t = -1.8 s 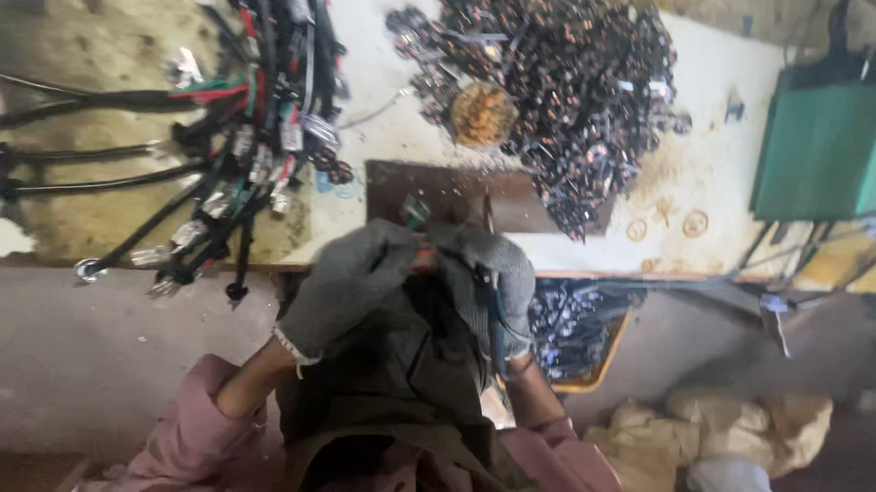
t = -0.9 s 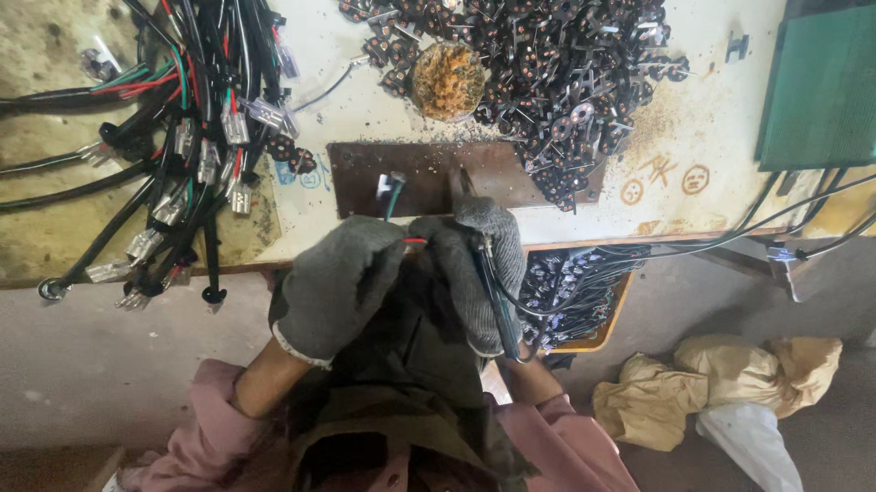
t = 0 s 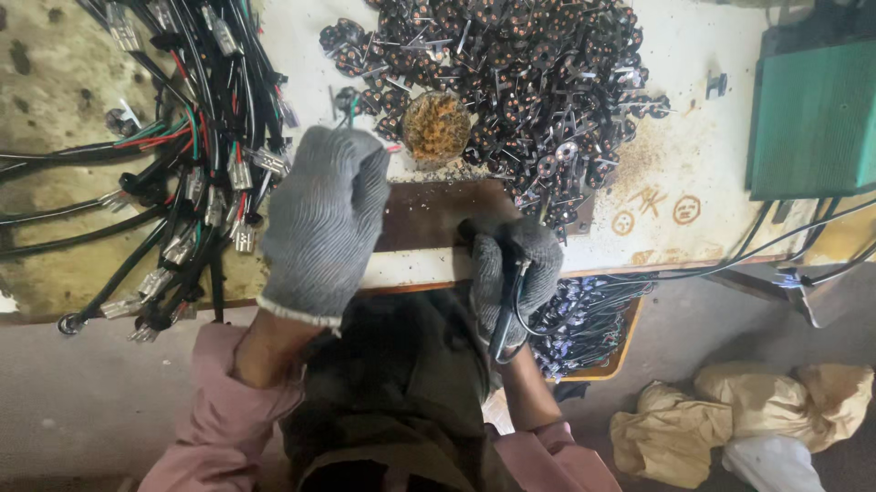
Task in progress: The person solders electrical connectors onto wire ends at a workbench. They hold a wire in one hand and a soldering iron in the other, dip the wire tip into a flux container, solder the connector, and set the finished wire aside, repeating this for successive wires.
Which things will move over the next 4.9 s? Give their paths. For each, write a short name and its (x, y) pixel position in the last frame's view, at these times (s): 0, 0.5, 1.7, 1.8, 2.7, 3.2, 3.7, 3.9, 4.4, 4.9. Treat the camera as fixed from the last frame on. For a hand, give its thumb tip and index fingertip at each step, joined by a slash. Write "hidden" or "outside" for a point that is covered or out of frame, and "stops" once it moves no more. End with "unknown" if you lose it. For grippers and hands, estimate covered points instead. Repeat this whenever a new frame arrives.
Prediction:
soldering iron with blue handle: (513, 287) (486, 286) (465, 283) (464, 283) (472, 315) (477, 305) (481, 305) (494, 299) (495, 304) (530, 284)
black cable with red and green wires and round connector: (359, 144) (382, 237) (404, 257) (405, 257) (405, 258) (407, 251) (406, 254) (410, 250) (412, 255) (379, 246)
left hand: (389, 170)/(378, 161) (395, 242)/(390, 230) (408, 244)/(404, 233) (409, 244)/(403, 233) (422, 257)/(405, 247) (415, 246)/(404, 243) (421, 254)/(406, 243) (418, 254)/(406, 245) (419, 257)/(410, 245) (380, 245)/(373, 246)
right hand: (477, 238)/(497, 236) (444, 242)/(455, 231) (424, 264)/(433, 228) (424, 264)/(433, 227) (455, 307)/(449, 288) (456, 295)/(456, 276) (460, 276)/(455, 271) (468, 278)/(466, 271) (479, 279)/(476, 268) (495, 235)/(503, 228)

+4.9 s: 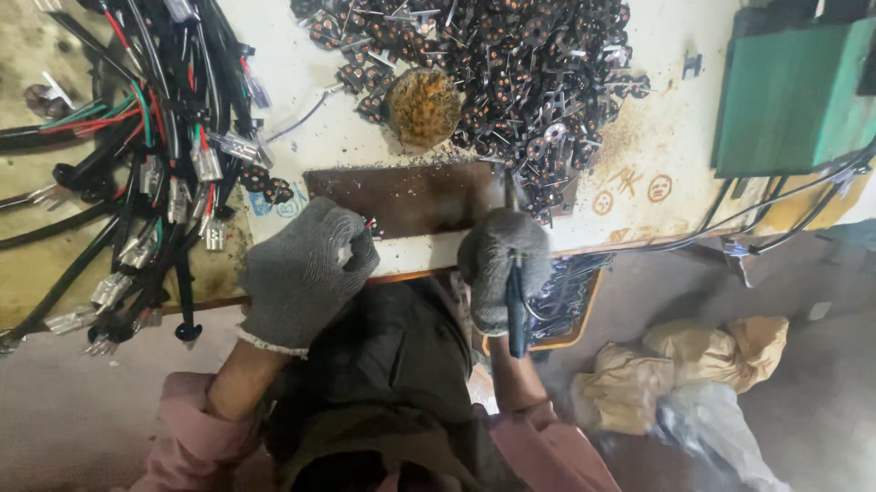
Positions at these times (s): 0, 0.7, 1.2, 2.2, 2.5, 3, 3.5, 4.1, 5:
soldering iron with blue handle: (515, 267) (524, 248) (477, 233) (482, 257) (439, 262) (479, 254) (504, 235) (487, 244) (468, 283)
black cable with red and green wires and round connector: (361, 235) (362, 231) (361, 232) (363, 231) (362, 231) (390, 231) (456, 182) hidden hidden
black cable with red and green wire ends: (22, 137) (22, 137) (22, 137) (22, 137) (22, 137) (22, 137) (22, 137) outside (370, 277)
left hand: (361, 233)/(355, 235) (363, 233)/(358, 233) (361, 231)/(357, 231) (363, 231)/(357, 232) (359, 230)/(357, 234) (386, 239)/(378, 237) (420, 229)/(413, 204) outside (371, 287)/(367, 287)
right hand: (479, 219)/(486, 211) (484, 200)/(491, 185) (437, 208)/(460, 171) (429, 221)/(465, 189) (431, 228)/(412, 194) (414, 226)/(439, 199) (476, 204)/(490, 201) (449, 202)/(460, 182) (415, 256)/(399, 255)

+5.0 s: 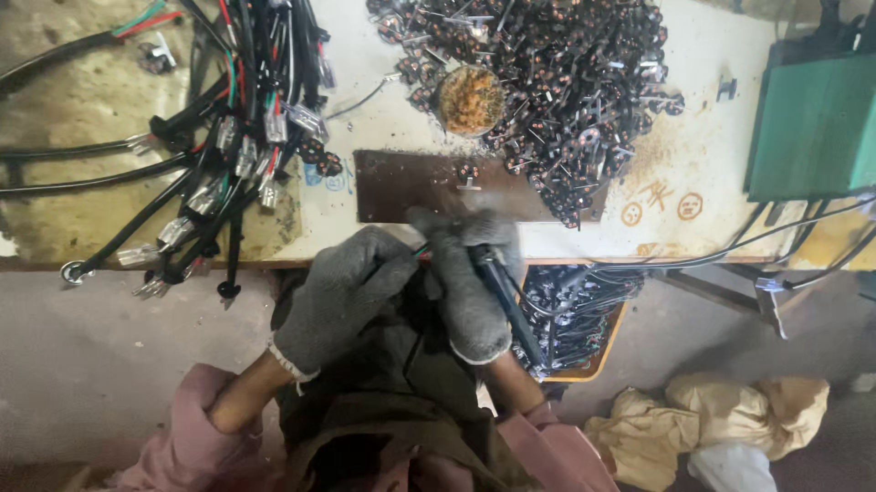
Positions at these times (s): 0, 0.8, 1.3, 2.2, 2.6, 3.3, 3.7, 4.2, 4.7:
soldering iron with blue handle: (493, 277) (491, 279) (499, 279) (486, 286) (495, 286) (506, 277) (507, 288) (490, 239) (493, 242)
black cable with red and green wire ends: (400, 262) (408, 260) (404, 267) (396, 265) (409, 271) (416, 267) (417, 263) (440, 145) (381, 192)
left hand: (399, 271)/(395, 273) (405, 268)/(399, 251) (407, 271)/(401, 251) (395, 264)/(398, 259) (410, 277)/(409, 271) (417, 274)/(419, 261) (422, 272)/(422, 265) (452, 146)/(432, 138) (411, 188)/(401, 186)
right hand: (444, 246)/(429, 244) (423, 262)/(438, 242) (431, 264)/(469, 236) (421, 279)/(464, 241) (436, 270)/(446, 252) (446, 262)/(488, 234) (452, 272)/(478, 239) (459, 205)/(477, 185) (458, 197)/(471, 177)

